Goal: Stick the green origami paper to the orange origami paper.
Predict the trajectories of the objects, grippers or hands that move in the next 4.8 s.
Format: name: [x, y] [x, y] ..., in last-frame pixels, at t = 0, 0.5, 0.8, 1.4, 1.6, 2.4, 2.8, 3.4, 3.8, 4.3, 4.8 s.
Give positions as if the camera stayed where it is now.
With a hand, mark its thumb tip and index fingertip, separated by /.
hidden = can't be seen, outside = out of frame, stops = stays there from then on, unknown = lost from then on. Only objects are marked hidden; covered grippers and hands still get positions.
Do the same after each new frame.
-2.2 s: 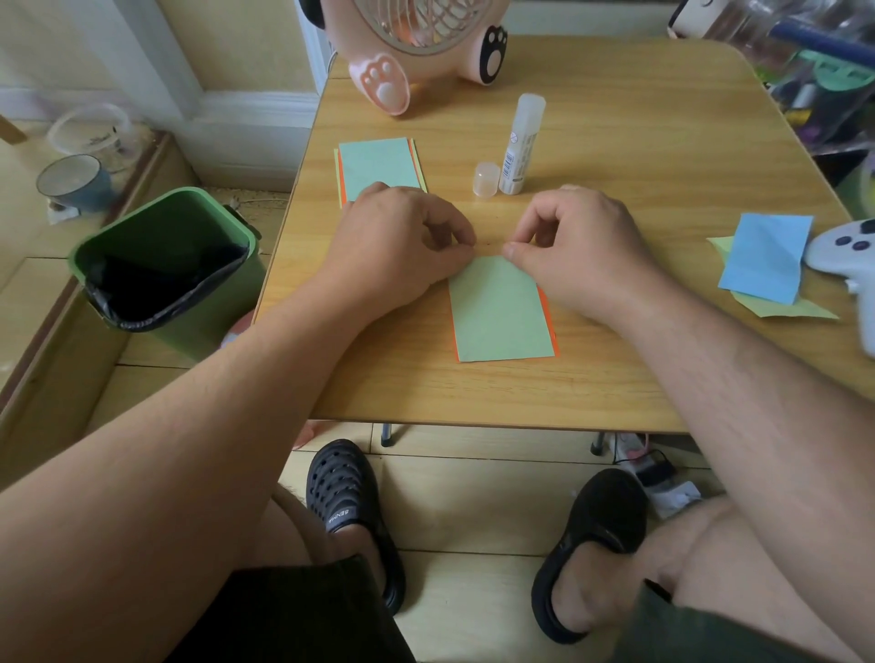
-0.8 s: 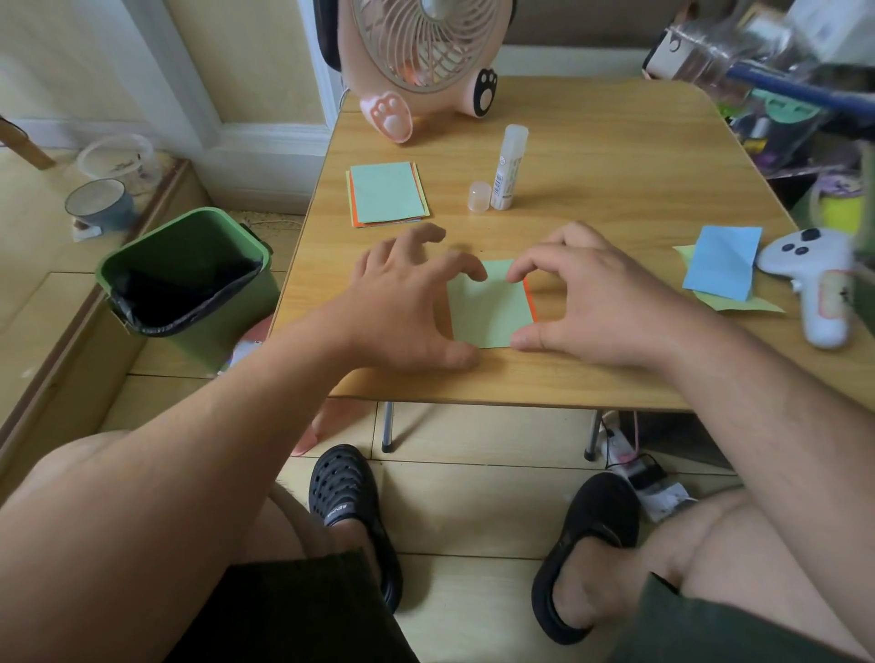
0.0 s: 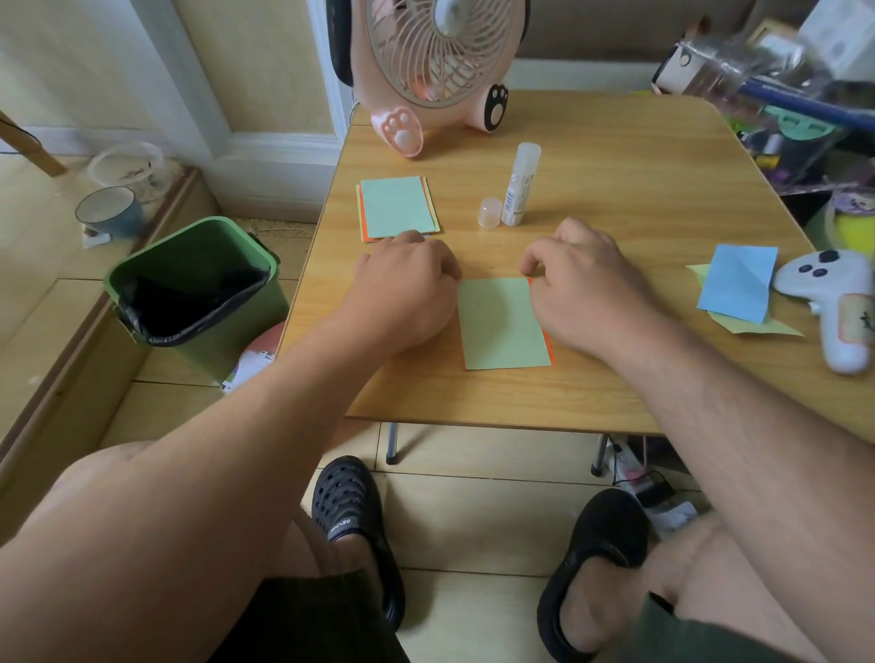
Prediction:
green paper with orange backing: [502, 323] [502, 324] [502, 324] [502, 325] [502, 321] [520, 282] [502, 251] [488, 281] [473, 227] [403, 175] [393, 192]
left hand: [431, 277]/[457, 275] [447, 281]/[460, 270] [456, 283]/[456, 281] [461, 263]/[461, 286] [459, 262]/[468, 267] [508, 299]/[504, 299] [489, 272]/[491, 263] [428, 207]/[430, 260] [465, 257]/[469, 261] [382, 209]/[393, 179] [366, 204]/[359, 193]
right hand: [551, 276]/[523, 273] [521, 280]/[507, 276] [523, 276]/[512, 278] [486, 285]/[476, 267] [479, 284]/[492, 283] [514, 229]/[531, 213] [504, 218]/[512, 208] [493, 291]/[481, 271] [486, 230]/[478, 224] [440, 214]/[432, 217] [428, 204]/[425, 192]

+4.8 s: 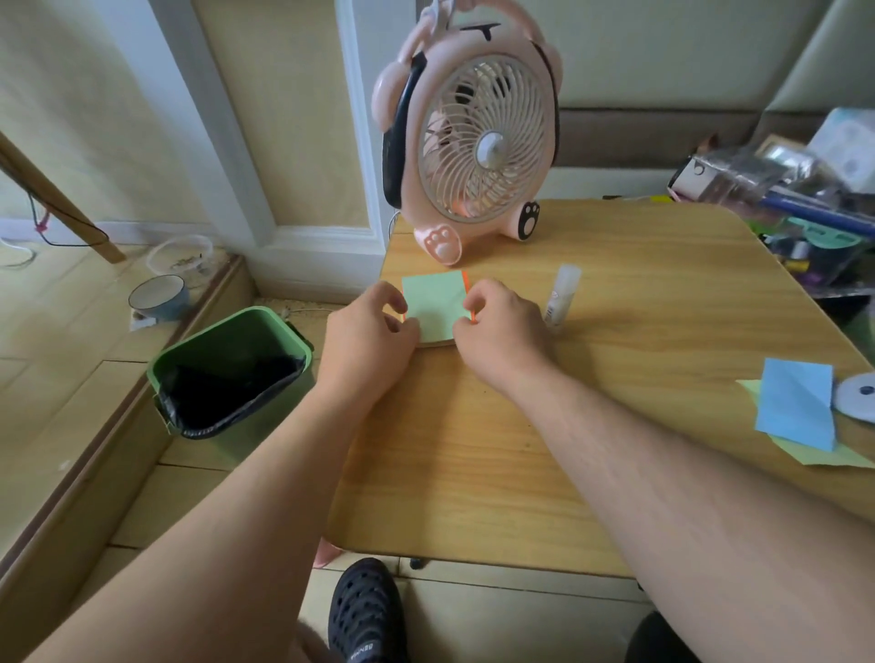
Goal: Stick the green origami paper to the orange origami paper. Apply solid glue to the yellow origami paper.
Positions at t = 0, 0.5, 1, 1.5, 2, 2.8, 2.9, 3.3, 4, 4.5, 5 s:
yellow origami paper: [804, 440] [804, 440] [804, 440] [804, 440] [801, 424] [607, 417] [608, 415] [573, 387] [558, 402] [560, 412] [561, 422]
blue origami paper: [796, 403] [796, 403] [796, 403] [796, 403] [798, 399] [592, 386] [599, 384] [619, 354] [686, 339] stops
white glue stick: [561, 298] [561, 298] [561, 298] [561, 298] [561, 298] [561, 298] [561, 298] [561, 298] [561, 298] [563, 297] [630, 278]
left hand: [411, 317]/[405, 307] [413, 325]/[418, 324] [441, 335]/[423, 306] [677, 450]/[700, 414] [791, 441]/[802, 433] [569, 420]/[568, 436] [575, 417]/[570, 437] [529, 422]/[545, 426] [522, 439]/[542, 433] [512, 434]/[553, 418] [554, 450]/[549, 405]
right hand: [470, 317]/[467, 304] [469, 329]/[465, 336] [462, 339]/[459, 325] [807, 341]/[781, 333] [810, 359]/[794, 344] [585, 373]/[614, 333] [584, 372]/[617, 329] [614, 346]/[631, 326] [683, 322]/[703, 264] [612, 362]/[530, 308] [608, 296]/[609, 262]

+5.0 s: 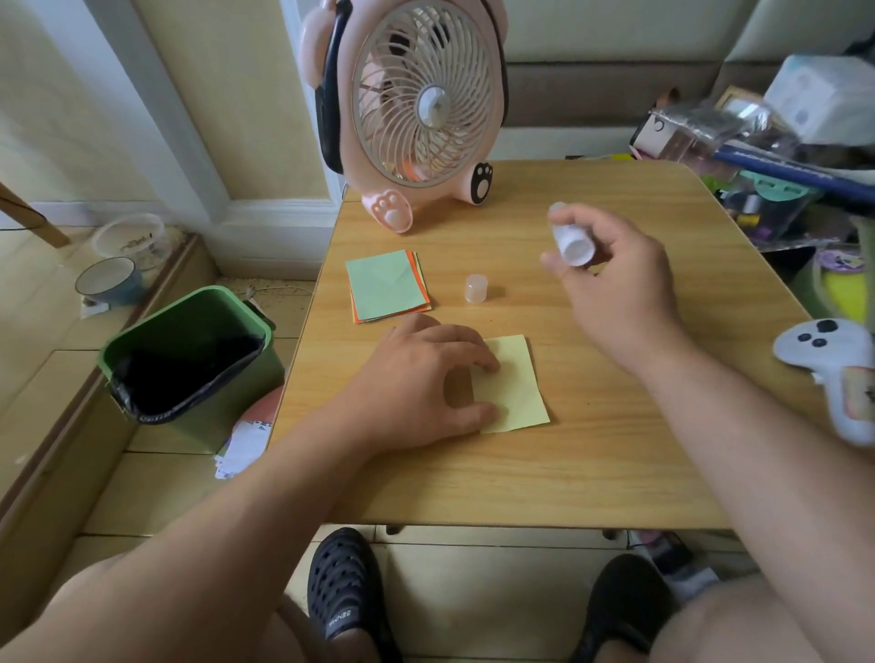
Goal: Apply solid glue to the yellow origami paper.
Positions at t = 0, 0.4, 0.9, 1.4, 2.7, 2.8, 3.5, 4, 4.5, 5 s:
yellow origami paper: [506, 384] [507, 385] [505, 376] [507, 351] [495, 381] [496, 381] [507, 384] [505, 390] stops
white glue stick: [570, 236] [614, 289] [608, 251] [611, 261] [490, 309] [486, 311] [555, 285] [531, 301] [502, 302] [486, 320]
left hand: [499, 412]/[497, 369] [500, 424]/[496, 380] [517, 439]/[515, 374] [497, 329]/[496, 298] [475, 367]/[420, 356] [481, 366]/[422, 354] [517, 448]/[533, 420] [464, 368]/[470, 355] [469, 370]/[470, 363] [475, 386]/[479, 374]
right hand: [551, 256]/[549, 220] [603, 243]/[610, 288] [600, 211]/[598, 244] [606, 221]/[602, 252] [464, 303]/[480, 320] [459, 304]/[479, 318] [537, 269]/[546, 280] [504, 287]/[516, 298] [474, 290]/[495, 306] [459, 311]/[484, 324]

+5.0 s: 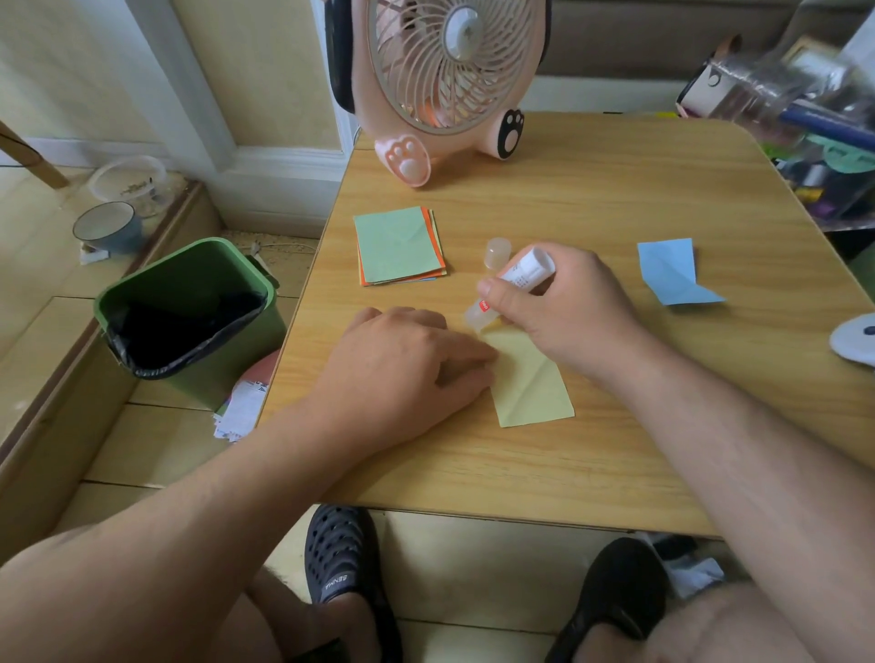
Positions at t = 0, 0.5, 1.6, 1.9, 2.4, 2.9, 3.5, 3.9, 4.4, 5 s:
white glue stick: [509, 290] [537, 285] [527, 297] [516, 304] [557, 302] [575, 297] [516, 304] [517, 305] [576, 301] [531, 307]
left hand: [492, 364]/[496, 350] [481, 372]/[493, 348] [507, 380]/[485, 343] [500, 376]/[497, 370] [509, 382]/[499, 366] [506, 382]/[496, 366] [506, 386]/[493, 352] [506, 384]/[489, 352] [508, 383]/[492, 347] [507, 384]/[489, 368]
right hand: [480, 278]/[506, 294] [509, 279]/[526, 291] [499, 286]/[516, 298] [488, 294]/[508, 301] [527, 300]/[546, 304] [551, 293]/[568, 303] [488, 293]/[510, 314] [489, 298]/[513, 313] [548, 300]/[570, 308] [504, 299]/[523, 313]

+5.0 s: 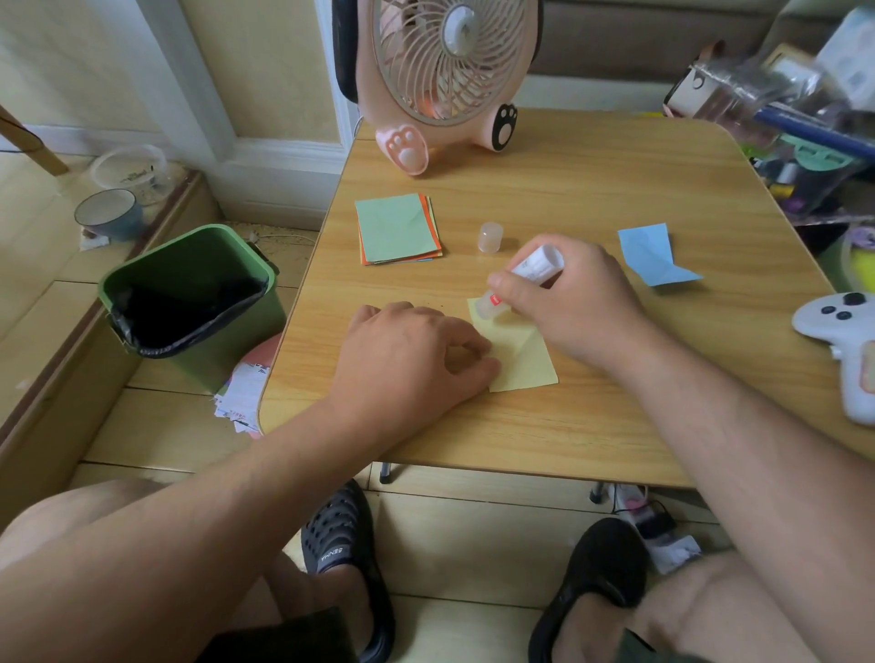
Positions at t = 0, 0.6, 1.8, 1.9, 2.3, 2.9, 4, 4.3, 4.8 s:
white glue stick: [520, 282] [524, 287] [523, 288] [514, 293] [512, 297] [565, 294] [514, 305] [523, 306] [571, 302]
left hand: [497, 351]/[481, 340] [496, 349]/[480, 338] [501, 361]/[479, 348] [500, 363]/[479, 350] [501, 363]/[478, 349] [501, 360]/[479, 345] [498, 364]/[482, 362] stops
right hand: [494, 274]/[512, 288] [499, 288]/[521, 293] [496, 281]/[514, 293] [488, 286]/[508, 295] [484, 297]/[507, 301] [538, 295]/[559, 301] [487, 300]/[509, 307] [496, 304]/[519, 308] [543, 304]/[566, 308]

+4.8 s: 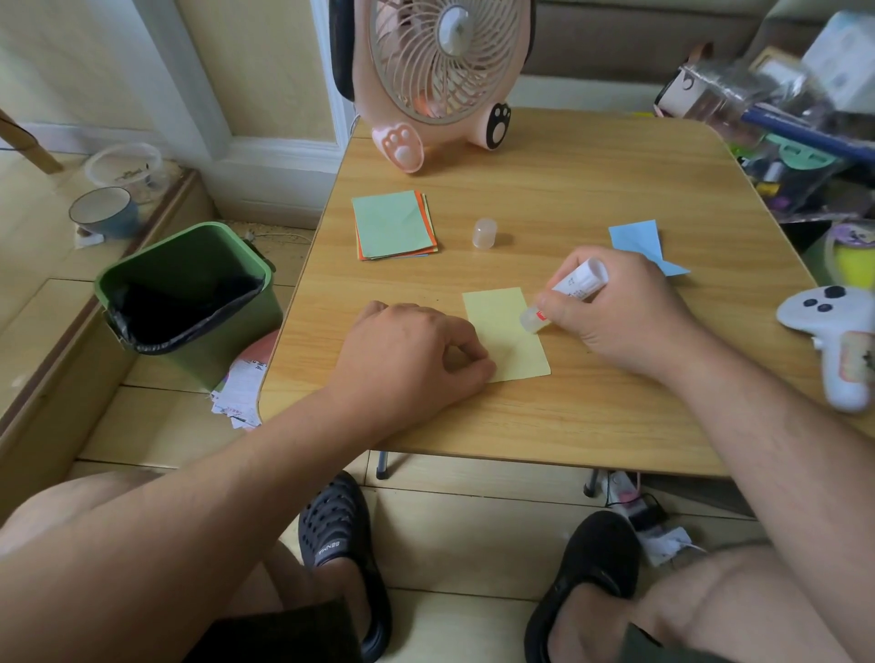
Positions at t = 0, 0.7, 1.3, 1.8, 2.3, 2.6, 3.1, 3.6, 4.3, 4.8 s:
white glue stick: [563, 295] [526, 302] [525, 307] [551, 298] [563, 274] [518, 297] [528, 302] [562, 300] [507, 308] [519, 309]
left hand: [493, 355]/[477, 355] [490, 361]/[483, 362] [491, 361]/[481, 363] [489, 361]/[479, 363] [463, 319]/[448, 317] [494, 353]/[421, 306] [493, 362]/[429, 313] stops
right hand: [536, 297]/[558, 301] [501, 299]/[518, 304] [499, 309]/[516, 309] [529, 305]/[551, 306] [533, 264]/[557, 281] [483, 290]/[517, 301] [496, 308]/[525, 309] [529, 303]/[560, 307] [474, 308]/[502, 310] [488, 315]/[513, 316]

